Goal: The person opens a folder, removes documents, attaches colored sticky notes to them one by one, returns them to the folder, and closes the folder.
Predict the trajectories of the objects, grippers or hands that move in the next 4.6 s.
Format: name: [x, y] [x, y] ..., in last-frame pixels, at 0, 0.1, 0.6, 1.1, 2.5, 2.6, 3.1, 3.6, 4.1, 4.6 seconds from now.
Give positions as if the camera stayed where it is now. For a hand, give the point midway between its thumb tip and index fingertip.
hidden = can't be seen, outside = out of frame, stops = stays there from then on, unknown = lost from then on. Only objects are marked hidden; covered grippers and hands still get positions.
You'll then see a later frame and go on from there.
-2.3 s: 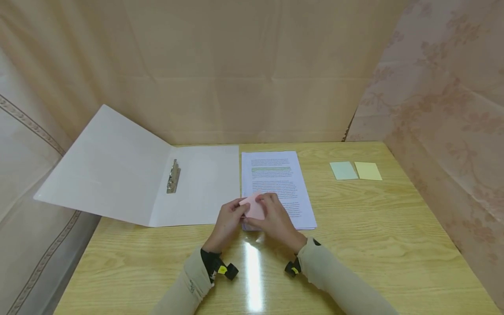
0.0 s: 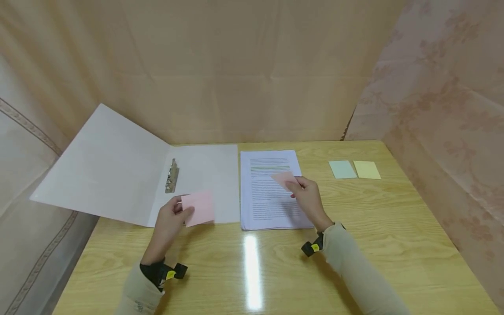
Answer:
pink sticky note pad: [198, 208] [193, 212] [177, 231] [163, 244] stops
single pink sticky note: [283, 180] [284, 180] [283, 180] [278, 185] [263, 188] [262, 189] [254, 195] [255, 195] [257, 197] [260, 199]
left hand: [192, 203] [187, 206] [170, 223] [155, 233] [229, 195] [234, 193] [248, 193] [250, 193] [249, 193] [252, 196]
right hand: [288, 183] [287, 183] [288, 180] [284, 187] [271, 190] [269, 192] [264, 198] [262, 198] [268, 194] [269, 198]

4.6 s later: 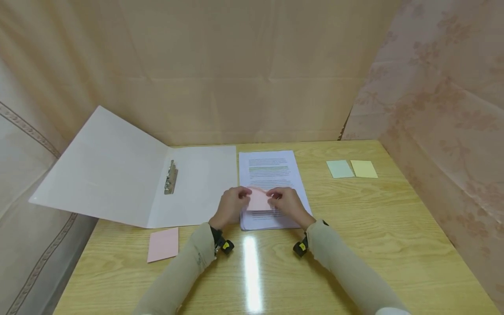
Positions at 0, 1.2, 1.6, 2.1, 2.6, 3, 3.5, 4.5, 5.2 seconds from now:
right hand: [268, 198] [266, 203] [257, 201] [258, 200] [264, 199] [262, 200] [264, 200] [274, 196] [311, 172]

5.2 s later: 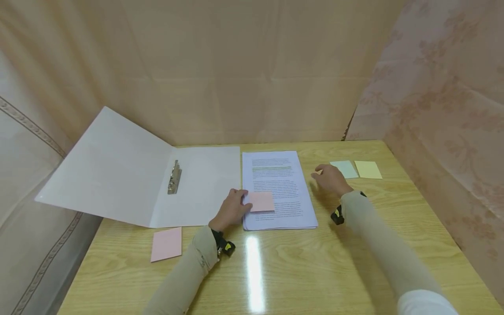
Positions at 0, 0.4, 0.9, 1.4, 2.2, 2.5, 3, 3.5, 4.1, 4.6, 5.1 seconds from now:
green sticky note pad: [345, 169] [345, 169] [344, 166] [341, 167] [340, 168] [338, 174] [336, 172] [334, 172] [325, 170] [320, 171] [314, 172]
right hand: [314, 172] [328, 167] [329, 172] [336, 174] [340, 173] [341, 175] [342, 174] [344, 170] [335, 169] [330, 169] [324, 168]

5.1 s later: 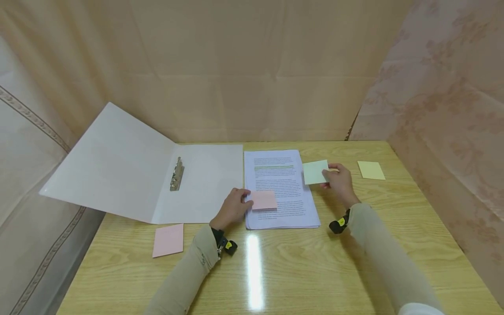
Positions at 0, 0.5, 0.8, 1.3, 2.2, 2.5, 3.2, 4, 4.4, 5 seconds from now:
green sticky note pad: [316, 172] [307, 175] [303, 178] [296, 185] [287, 192] [287, 191] [281, 192] [276, 192] [271, 195] [271, 198]
left hand: [252, 197] [252, 197] [252, 197] [252, 197] [255, 194] [257, 195] [263, 190] stops
right hand: [326, 168] [317, 171] [314, 174] [306, 181] [297, 188] [298, 186] [291, 186] [286, 187] [281, 191] [281, 191]

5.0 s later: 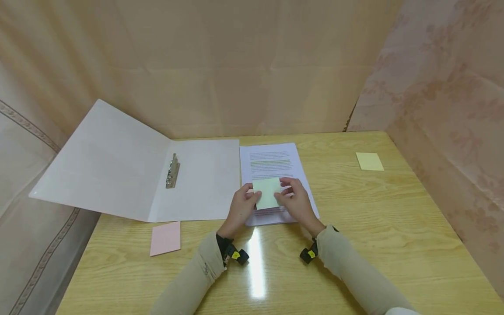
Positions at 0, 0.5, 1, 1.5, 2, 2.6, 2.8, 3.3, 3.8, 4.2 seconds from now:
green sticky note pad: [268, 193] [267, 196] [266, 196] [266, 198] [267, 199] [268, 201] [267, 205] [268, 206] [268, 204] hidden
left hand: [261, 188] [262, 190] [261, 190] [262, 189] [264, 192] [265, 193] [266, 193] [270, 195] [267, 199] unknown
right hand: [277, 187] [266, 197] [262, 202] [264, 203] [264, 204] [266, 200] [268, 200] [271, 194] [278, 187] unknown

